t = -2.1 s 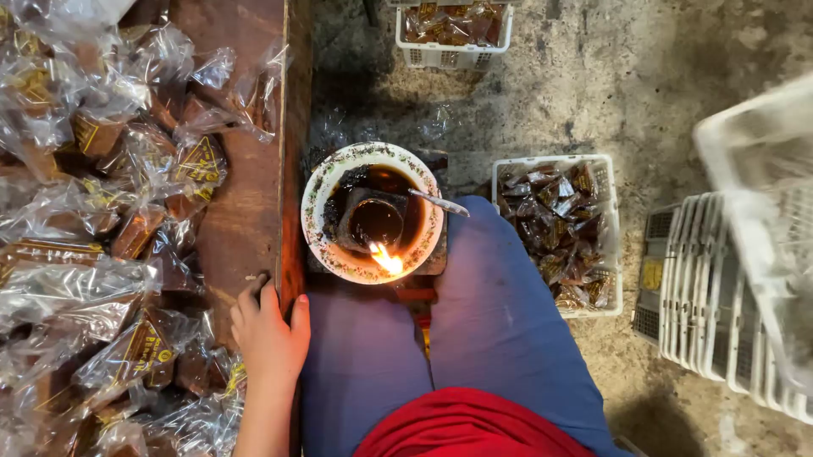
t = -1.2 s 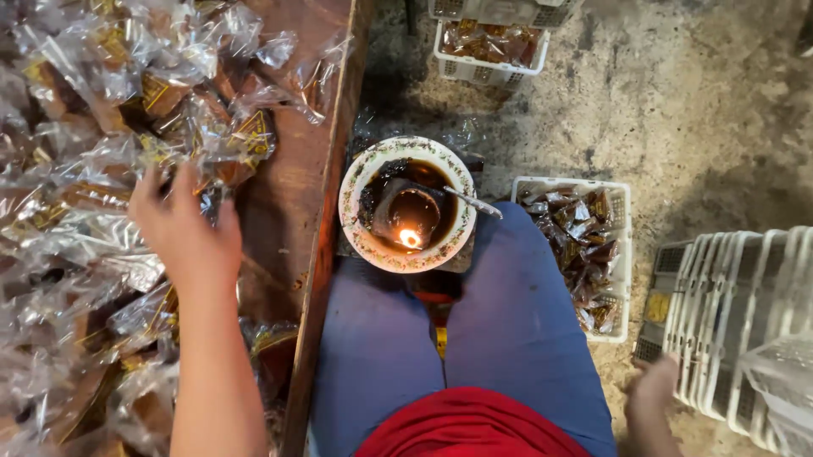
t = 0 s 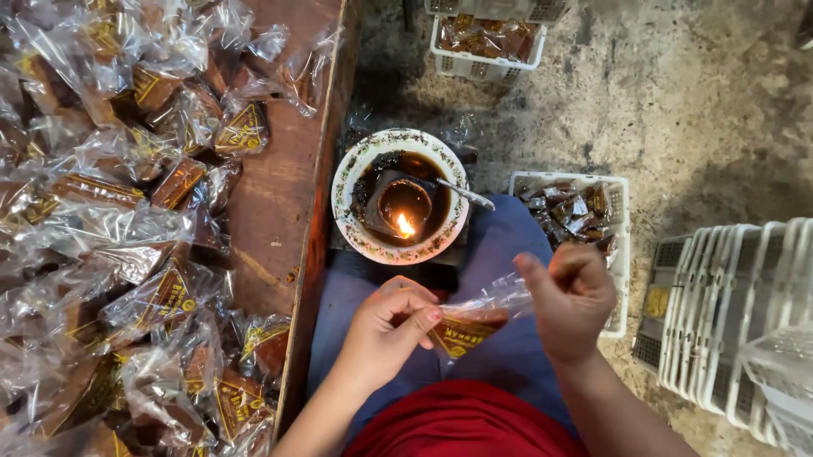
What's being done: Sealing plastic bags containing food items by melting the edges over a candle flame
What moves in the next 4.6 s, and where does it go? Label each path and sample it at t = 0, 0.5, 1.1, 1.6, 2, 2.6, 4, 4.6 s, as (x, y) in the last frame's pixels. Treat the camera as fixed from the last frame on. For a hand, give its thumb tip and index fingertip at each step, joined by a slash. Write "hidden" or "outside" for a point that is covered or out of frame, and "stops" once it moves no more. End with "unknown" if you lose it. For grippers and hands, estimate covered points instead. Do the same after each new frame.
brown triangular snack in clear bag: (465, 328) (445, 303) (422, 276) (436, 297) hidden hidden hidden hidden
brown triangular snack in clear bag: (197, 369) (197, 369) (197, 369) (197, 369) (288, 351) (432, 321) (437, 324) (419, 278)
left hand: (439, 314)/(436, 325) (427, 311)/(421, 279) (431, 301)/(444, 310) (419, 326)/(412, 272) (208, 356)/(190, 359) (435, 352)/(402, 285) (427, 316)/(413, 269) (420, 298)/(440, 304)
right hand: (512, 276)/(537, 276) (477, 297)/(501, 306) (422, 258)/(417, 267) (448, 295)/(479, 307) (583, 269)/(580, 276) (446, 336)/(461, 343) (466, 310)/(480, 309) (415, 261)/(417, 257)

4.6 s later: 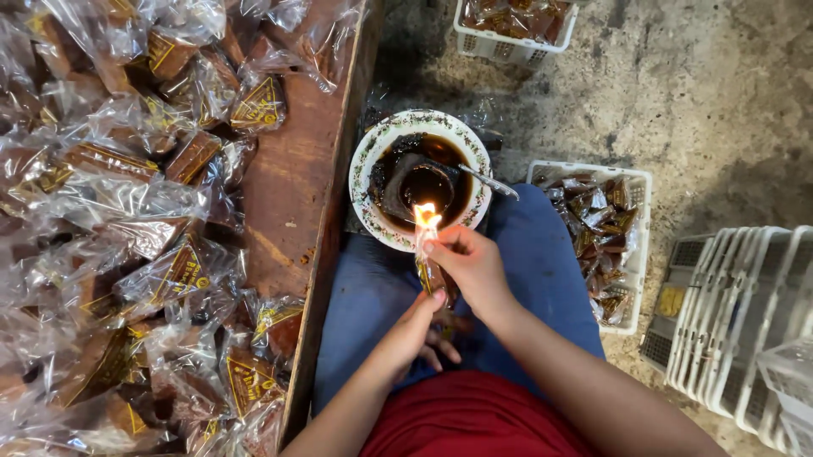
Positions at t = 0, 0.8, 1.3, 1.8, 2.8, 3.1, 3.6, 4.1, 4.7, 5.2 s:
brown triangular snack in clear bag: (434, 270) (609, 263) hidden hidden hidden hidden hidden hidden hidden hidden
brown triangular snack in clear bag: (182, 273) (306, 283) (391, 290) (435, 353) (453, 304) (428, 294) (460, 306) (443, 307) (464, 278) (450, 294)
left hand: (435, 291)/(453, 298) (251, 270)/(211, 242) (350, 311)/(358, 273) (435, 306)/(468, 300) (472, 334)/(458, 262) (431, 299)/(428, 278) (474, 330)/(467, 285) (408, 300)/(403, 314) (441, 319)/(452, 320) (438, 305)/(434, 275)
right hand: (432, 253)/(433, 249) (608, 283)/(621, 249) (473, 332)/(471, 245) (483, 346)/(477, 276) (477, 299)/(465, 310) (484, 351)/(490, 348) (466, 300)/(457, 302) (443, 298)/(437, 293) (455, 248)/(449, 250) (480, 285)/(494, 300)

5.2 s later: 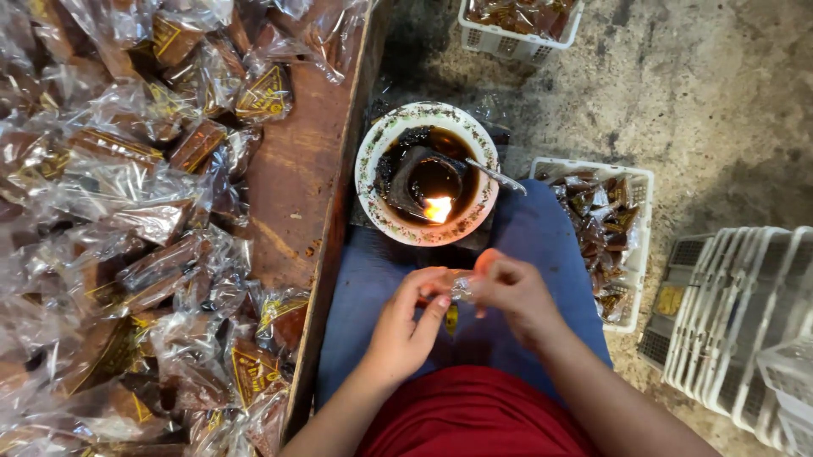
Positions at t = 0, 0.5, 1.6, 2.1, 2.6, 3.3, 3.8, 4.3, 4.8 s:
brown triangular snack in clear bag: (198, 145) (209, 145) (405, 264) (438, 324) (465, 301) (448, 276) (443, 290) (604, 259) hidden
brown triangular snack in clear bag: hidden hidden (273, 204) (273, 204) (273, 204) (273, 204) (273, 204) (277, 202) (407, 278)
left hand: (441, 301)/(438, 271) (217, 158)/(188, 140) (381, 268)/(369, 228) (421, 313)/(421, 297) (449, 299)/(440, 265) (423, 261)/(424, 253) (458, 318)/(447, 257) (321, 244)/(332, 223) (358, 257)/(371, 245)
right hand: (483, 282)/(496, 297) (659, 262)/(645, 268) (505, 304)/(508, 224) (486, 330)/(482, 280) (523, 263)/(500, 279) (446, 271)/(444, 260) (446, 281)/(463, 287) (577, 285)/(599, 244) (484, 324)/(478, 273)

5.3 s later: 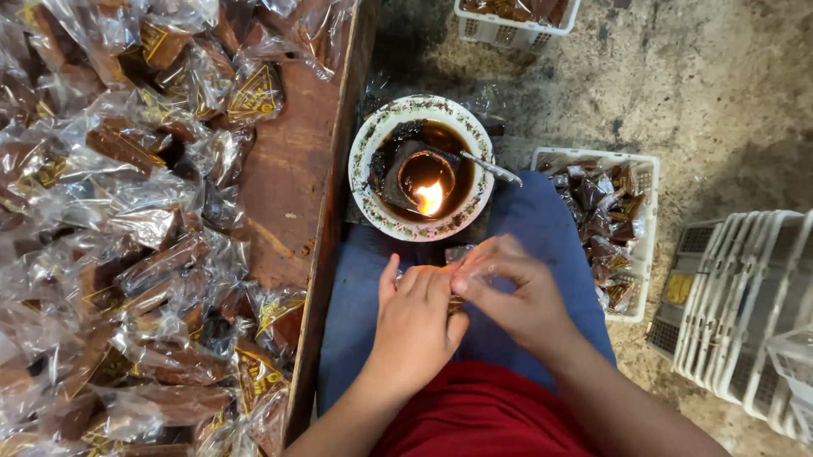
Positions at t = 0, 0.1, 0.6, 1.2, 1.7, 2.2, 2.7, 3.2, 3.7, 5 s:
brown triangular snack in clear bag: (447, 292) (456, 289) (457, 296) (442, 261) (460, 308) (653, 236) hidden hidden hidden hidden
brown triangular snack in clear bag: (146, 227) (146, 227) (146, 227) (146, 227) (146, 227) (247, 240) (340, 251) (435, 330) (434, 308) (476, 300)
left hand: (458, 308)/(455, 273) (462, 304)/(457, 285) (393, 240)/(401, 256) (465, 296)/(453, 278) (443, 312)/(460, 265) (165, 208)/(164, 188) (298, 253)/(317, 229) (424, 283)/(424, 303) (448, 288)/(446, 274) (451, 327)/(465, 268)
right hand: (460, 289)/(455, 281) (469, 281)/(473, 270) (452, 292)/(446, 269) (446, 261)/(446, 240) (460, 289)/(481, 289) (654, 259)/(688, 220) (491, 294)/(488, 230) (460, 318)/(460, 291) (467, 345)/(473, 345) (473, 324)/(463, 270)

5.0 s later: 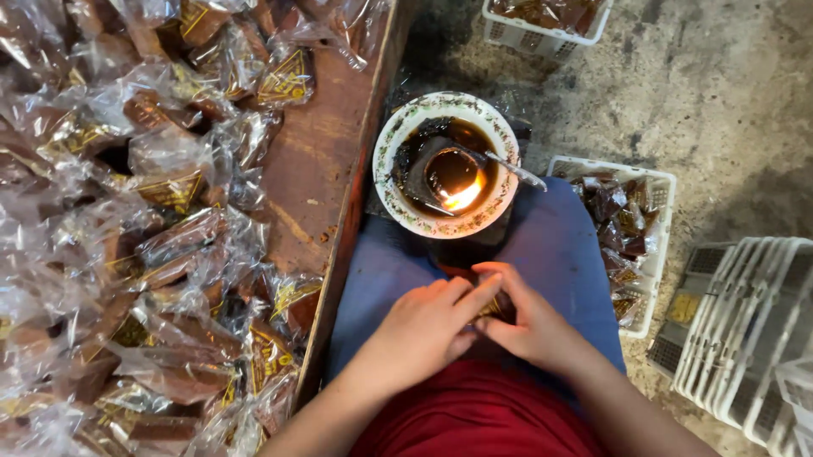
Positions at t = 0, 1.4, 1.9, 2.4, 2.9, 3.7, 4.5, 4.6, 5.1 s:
brown triangular snack in clear bag: (180, 237) (461, 304) (476, 288) (481, 291) (465, 279) (461, 289) hidden hidden hidden
brown triangular snack in clear bag: hidden (133, 255) (133, 255) (133, 255) (133, 255) (133, 255) (133, 255) (163, 259) (318, 277)
left hand: (466, 327)/(485, 269) (430, 305)/(435, 301) (434, 286)/(421, 290) (498, 322)/(491, 266) (423, 238)/(436, 250) (465, 317)/(459, 254) (238, 234)/(227, 230) (256, 234)/(255, 231) (230, 232)/(235, 229)
right hand: (486, 326)/(479, 271) (549, 291)/(556, 275) (528, 287)/(542, 308) (506, 278)/(526, 271) (475, 290)/(486, 249) (473, 296)/(480, 296) (637, 276)/(686, 222) (597, 285)/(625, 232) (527, 297)/(523, 272)

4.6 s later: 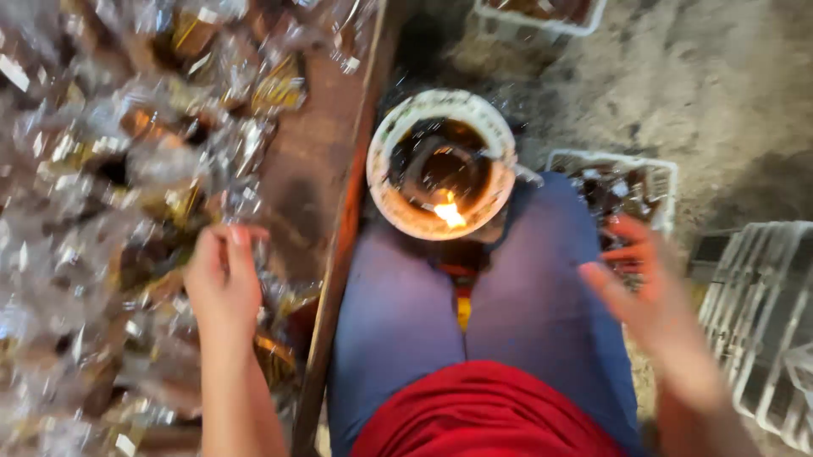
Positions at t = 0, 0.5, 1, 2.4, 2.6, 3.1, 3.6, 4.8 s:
brown triangular snack in clear bag: (156, 264) (306, 276) (464, 288) (449, 267) (424, 261) (453, 269) hidden hidden
brown triangular snack in clear bag: hidden hidden (237, 244) (237, 244) (237, 244) (237, 244) (232, 218) (455, 297)
left hand: (248, 238)/(248, 235) (223, 237)/(228, 234) (462, 327)/(439, 257) (471, 290)/(451, 269) (440, 284)/(406, 245) (443, 298)/(444, 227) (250, 233)/(247, 223) (432, 292)/(431, 285)
right hand: (587, 274)/(613, 221) (517, 289)/(511, 263) (473, 306)/(473, 290) (442, 242)/(442, 247) (443, 234)/(450, 246) (460, 288)/(465, 246) (702, 251)/(679, 262) (492, 293)/(501, 303)

